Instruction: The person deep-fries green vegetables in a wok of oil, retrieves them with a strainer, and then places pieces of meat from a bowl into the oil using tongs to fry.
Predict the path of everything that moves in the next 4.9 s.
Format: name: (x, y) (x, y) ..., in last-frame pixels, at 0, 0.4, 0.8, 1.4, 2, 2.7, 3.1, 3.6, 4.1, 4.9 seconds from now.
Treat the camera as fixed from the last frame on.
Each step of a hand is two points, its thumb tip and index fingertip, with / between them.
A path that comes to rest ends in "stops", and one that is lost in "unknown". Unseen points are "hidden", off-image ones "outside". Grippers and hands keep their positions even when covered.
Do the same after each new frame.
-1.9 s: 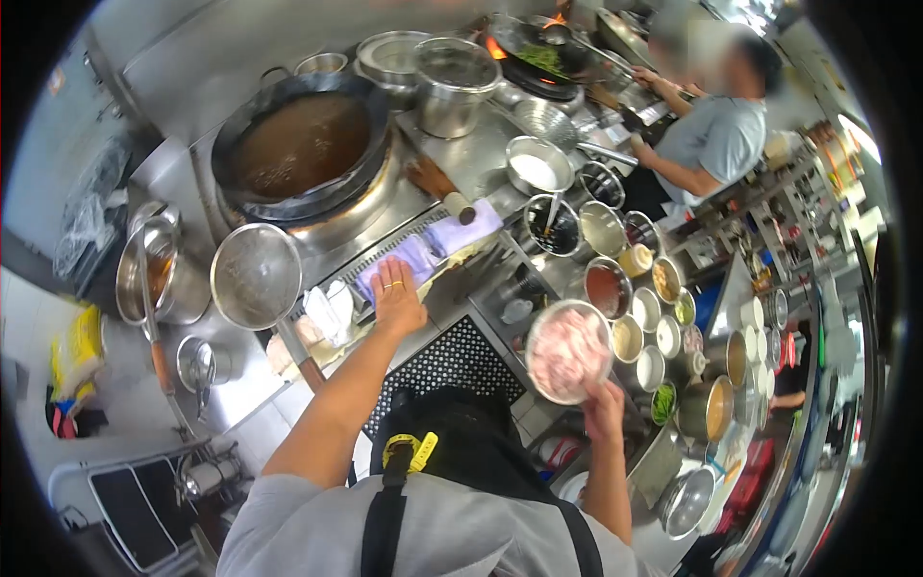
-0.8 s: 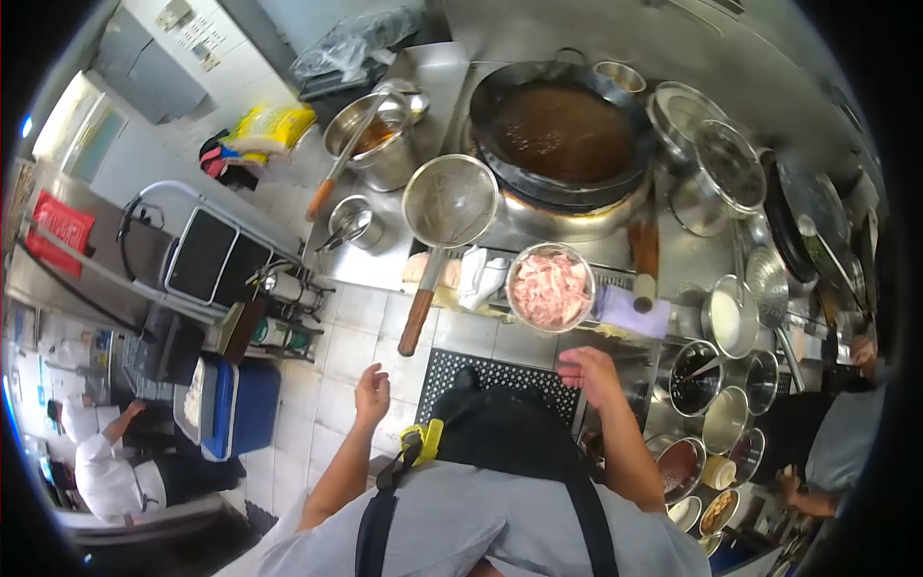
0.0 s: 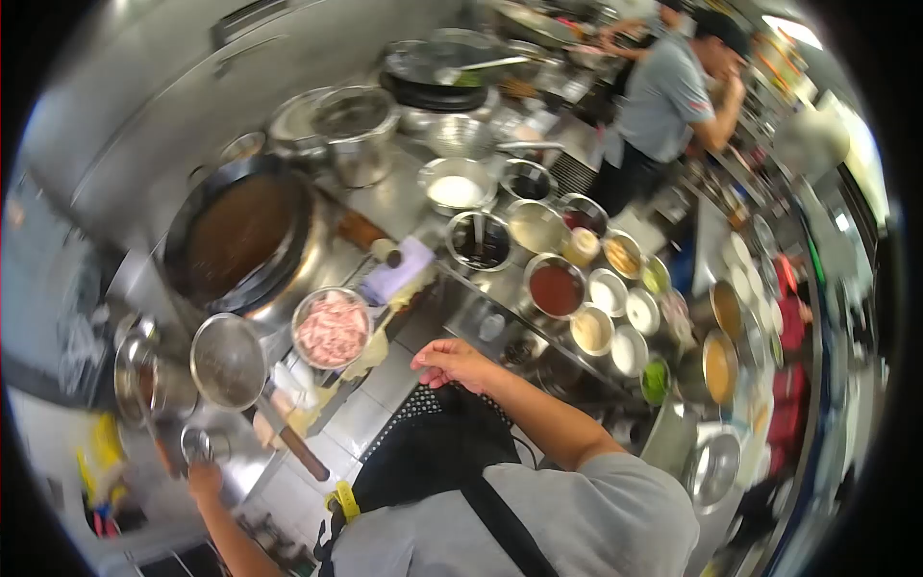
metal tongs: (199, 449) (202, 450) (207, 461) (269, 467) (450, 469) (443, 455) (362, 424) (350, 333) (337, 242) (341, 258)
left hand: (210, 463)/(201, 458) (207, 456)/(207, 461) (206, 475)/(201, 474) (283, 498)/(256, 468) (436, 502)/(425, 468) (435, 488)/(417, 457) (393, 461)/(383, 429) (375, 369)/(362, 342) (292, 282)/(264, 262) (282, 289)/(257, 257)
right hand: (420, 356)/(416, 361) (509, 407)/(504, 410) (580, 428)/(574, 427) (641, 458)/(651, 463) (648, 459)/(647, 460) outside (419, 490)/(407, 449) (367, 390)/(357, 364) (366, 289)/(357, 273) (373, 309)/(366, 294)

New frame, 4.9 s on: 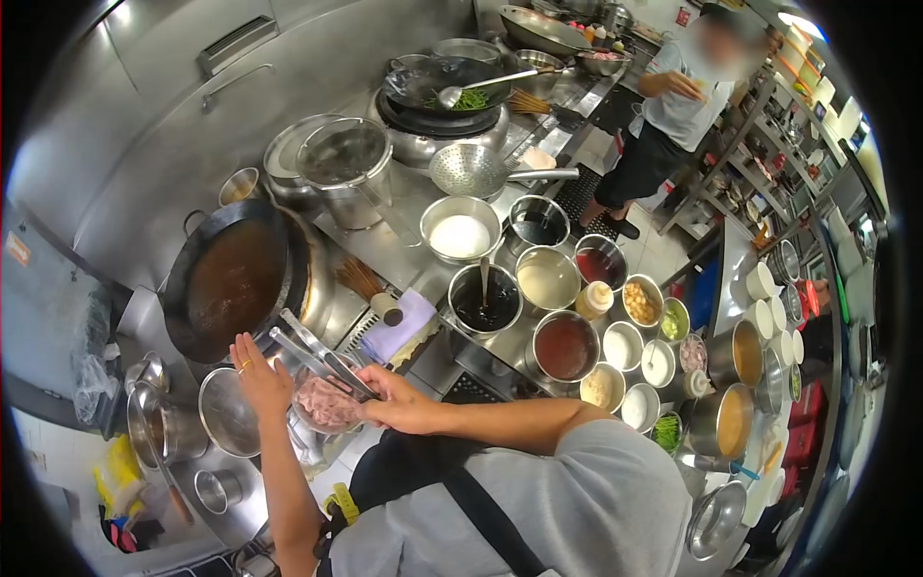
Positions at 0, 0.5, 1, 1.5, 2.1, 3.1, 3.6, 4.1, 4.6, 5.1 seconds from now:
metal tongs: (320, 355) (312, 369) (314, 369) (393, 247) (389, 253) (385, 255) (353, 221) (301, 368) (294, 386) (248, 332)
left hand: (274, 363)/(245, 335) (272, 364)/(241, 337) (273, 365)/(241, 338) (272, 366)/(240, 338) (273, 366)/(241, 338) (273, 364)/(242, 339) (220, 489)/(208, 482) (378, 529)/(376, 528) (378, 519)/(375, 517) (387, 535)/(388, 532)
right hand: (357, 408)/(351, 387) (349, 421)/(344, 400) (350, 415)/(346, 395) (393, 279)/(398, 278) (396, 296)/(403, 291) (395, 301)/(399, 293) (375, 266)/(370, 257) (325, 352)/(318, 338) (306, 371)/(311, 361) (269, 323)/(261, 302)

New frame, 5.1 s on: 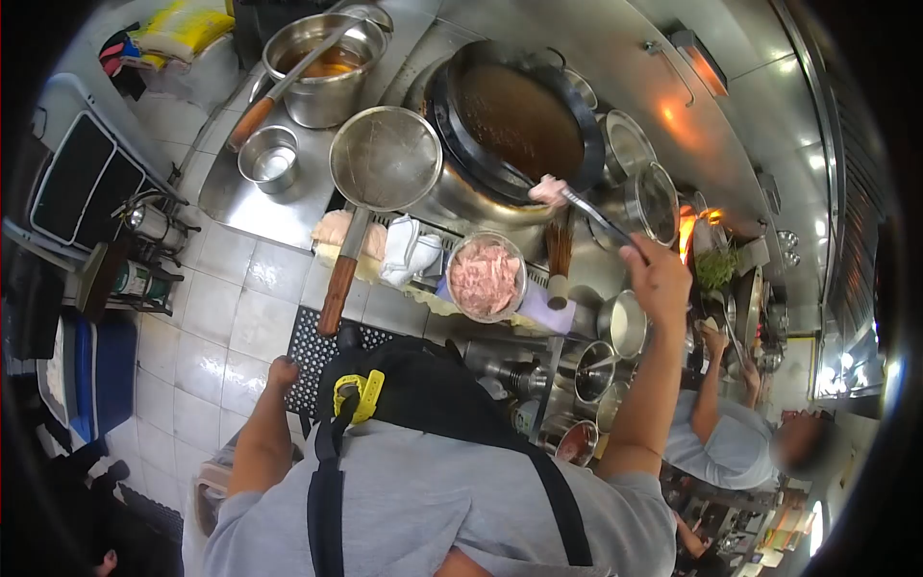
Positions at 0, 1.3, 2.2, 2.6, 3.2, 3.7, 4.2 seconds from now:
metal tongs: (597, 216) (535, 288) (585, 173) (554, 230) (585, 229) (638, 126) (720, 85)
left hand: (293, 366)/(293, 364) (287, 329)/(283, 320) (302, 374)/(296, 370) (302, 411)/(303, 415) (302, 369)/(296, 366) (313, 403)/(308, 402) (431, 321)/(428, 322)
right hand: (628, 251)/(638, 235) (560, 308)/(570, 301) (600, 187)/(610, 190) (585, 246)/(592, 222) (619, 253)/(624, 237) (656, 149)/(661, 144) (718, 102)/(723, 101)

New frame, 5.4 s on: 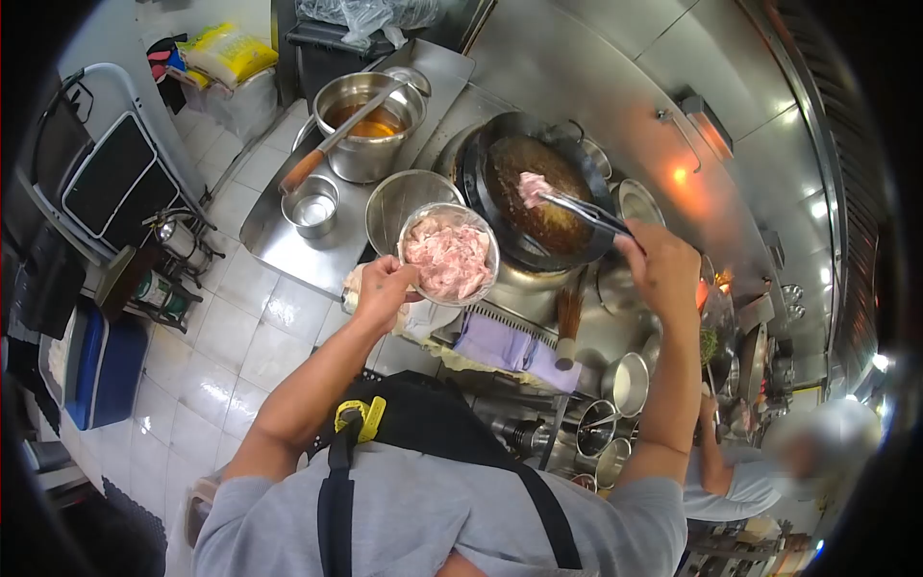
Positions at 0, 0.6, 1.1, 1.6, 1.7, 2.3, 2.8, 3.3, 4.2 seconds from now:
metal bowl of raw meat: (448, 254) (451, 230) (467, 235) (459, 237) (461, 236) (472, 238) (474, 229) (479, 220) (470, 229)
metal tongs: (584, 212) (558, 239) (547, 256) (592, 202) (569, 207) (546, 241) (597, 229) (553, 251) (592, 237)
left hand: (417, 271)/(405, 276) (422, 251)/(416, 256) (437, 254)/(427, 261) (432, 253)/(423, 259) (433, 252)/(424, 259) (439, 253)/(434, 258) (440, 245)/(436, 248) (450, 238)/(441, 248) (439, 250)/(429, 254)
right hand: (620, 244)/(629, 227) (593, 269)/(604, 247) (576, 275)/(587, 268) (622, 229)/(630, 228) (593, 227)/(599, 223) (579, 256)/(588, 249) (613, 245)/(620, 247) (580, 277)/(592, 268) (610, 249)/(618, 246)

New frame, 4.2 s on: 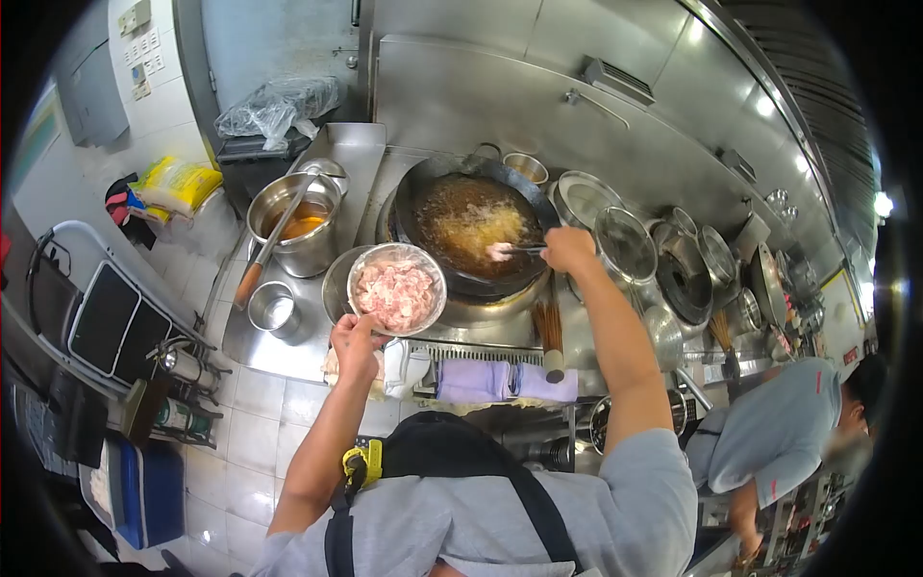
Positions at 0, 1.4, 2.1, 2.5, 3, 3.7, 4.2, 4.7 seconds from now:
metal bowl of raw meat: (397, 288) (402, 291) (397, 295) (416, 295) (424, 293) (418, 302) (447, 298) (417, 288)
metal tongs: (524, 248) (468, 279) (478, 247) (434, 282) (446, 287) (553, 226) (470, 278) (426, 261)
left hand: (372, 316)/(364, 323) (375, 315)/(369, 323) (373, 319)/(367, 325) (384, 319)/(378, 326) (392, 318)/(385, 326) (388, 326)/(382, 335) (412, 321)/(408, 326) (387, 313)/(382, 320)
right hand: (545, 252)/(554, 245) (500, 290)/(506, 272) (507, 252)/(516, 247) (472, 289)/(481, 275) (482, 298)/(492, 284) (571, 247)/(581, 239) (511, 281)/(519, 270) (461, 268)/(472, 258)

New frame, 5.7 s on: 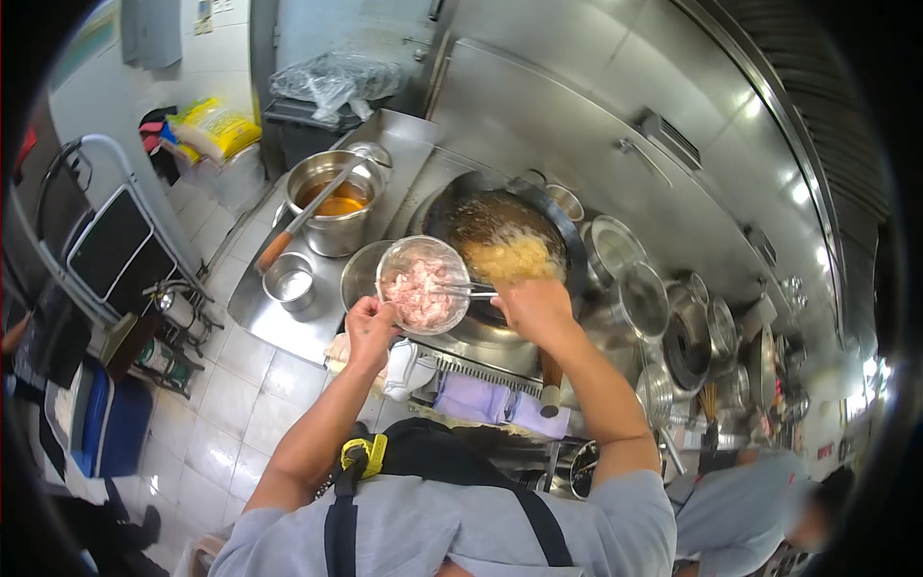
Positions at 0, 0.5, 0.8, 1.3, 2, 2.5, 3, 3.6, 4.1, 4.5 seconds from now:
metal bowl of raw meat: (423, 284) (435, 290) (454, 295) (434, 295) (455, 294) (439, 298) (414, 295) (434, 293) (427, 291) (424, 290)
metal tongs: (463, 290) (548, 293) (521, 285) (541, 258) (487, 285) (464, 281) (481, 236) (464, 279) (551, 238) (559, 213)
left hand: (393, 304)/(387, 310) (397, 304)/(392, 312) (416, 306)/(410, 314) (399, 306)/(392, 314) (419, 310)/(410, 321) (403, 317)/(395, 325) (381, 315)/(375, 323) (399, 310)/(392, 320) (394, 309)/(387, 317) (388, 309)/(383, 318)
right hand: (500, 306)/(512, 296) (565, 306)/(575, 305) (546, 305)/(557, 293) (572, 278)/(575, 269) (523, 305)/(531, 295) (492, 293)/(506, 288) (502, 248)/(514, 243) (492, 292)/(505, 287) (576, 255)/(579, 253) (581, 246)/(589, 232)

